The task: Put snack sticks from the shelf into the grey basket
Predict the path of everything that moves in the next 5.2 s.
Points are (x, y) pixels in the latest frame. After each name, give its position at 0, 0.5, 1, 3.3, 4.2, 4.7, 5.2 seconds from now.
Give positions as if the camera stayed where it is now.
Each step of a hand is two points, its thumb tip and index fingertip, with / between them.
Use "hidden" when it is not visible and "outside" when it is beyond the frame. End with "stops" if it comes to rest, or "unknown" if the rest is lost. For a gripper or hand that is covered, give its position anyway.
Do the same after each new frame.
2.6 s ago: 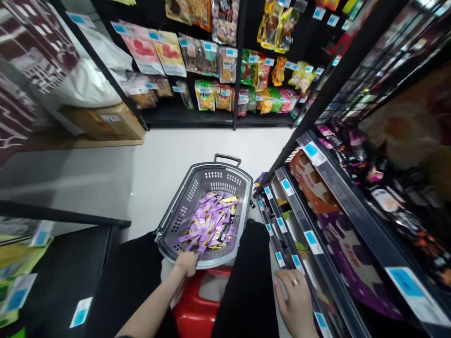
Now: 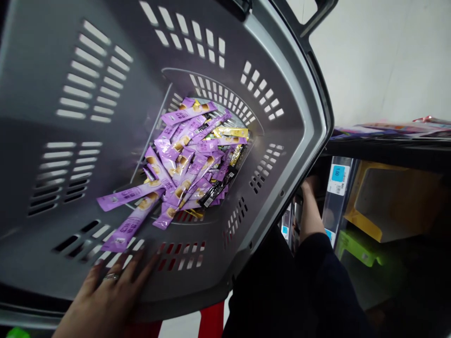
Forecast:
grey shopping basket: (169, 150) (166, 147) (156, 144) hidden hidden hidden hidden
left hand: (136, 300)/(155, 260) (128, 296)/(156, 258) (123, 293)/(160, 257) unknown

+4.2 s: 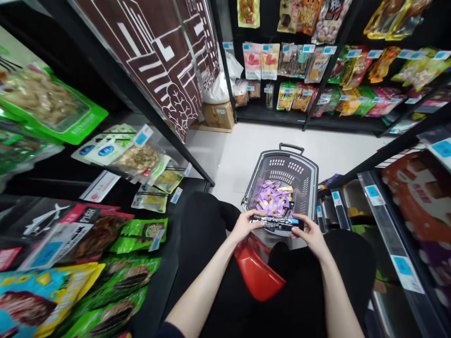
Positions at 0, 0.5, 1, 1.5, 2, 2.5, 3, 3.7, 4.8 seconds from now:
black and blue snack stick: (276, 222) (278, 224) (279, 223) (278, 221) (282, 221) (283, 216) (285, 223) (280, 212) (274, 203)
left hand: (265, 224)/(264, 215) (269, 226)/(265, 221) (269, 226)/(266, 226) (267, 222)/(257, 212) (260, 219)/(262, 205) (262, 216)/(262, 209) (264, 214)/(263, 218) (258, 210)/(255, 204) unknown
right hand: (295, 227)/(293, 214) (293, 227)/(294, 227) (289, 225)/(295, 230) (290, 223)/(296, 226) (307, 224)/(303, 220) (306, 229)/(302, 216) (308, 220)/(313, 232) (299, 215)/(297, 216) unknown

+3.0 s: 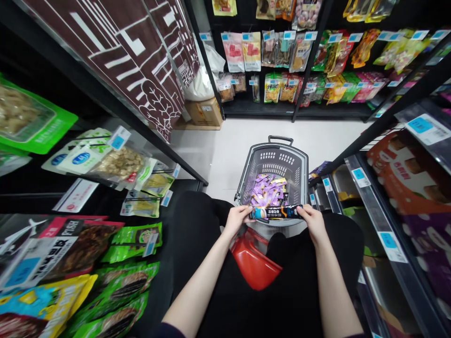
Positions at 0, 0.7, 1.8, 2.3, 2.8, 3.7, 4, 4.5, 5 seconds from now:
black and blue snack stick: (275, 213) (271, 204) (266, 196) stops
black and blue snack stick: hidden hidden hidden hidden outside (273, 223) (275, 221) (275, 220) (274, 247)
left hand: (254, 207)/(254, 211) (249, 204)/(246, 198) unknown
right hand: (297, 208)/(303, 219) (290, 204)/(289, 206) unknown

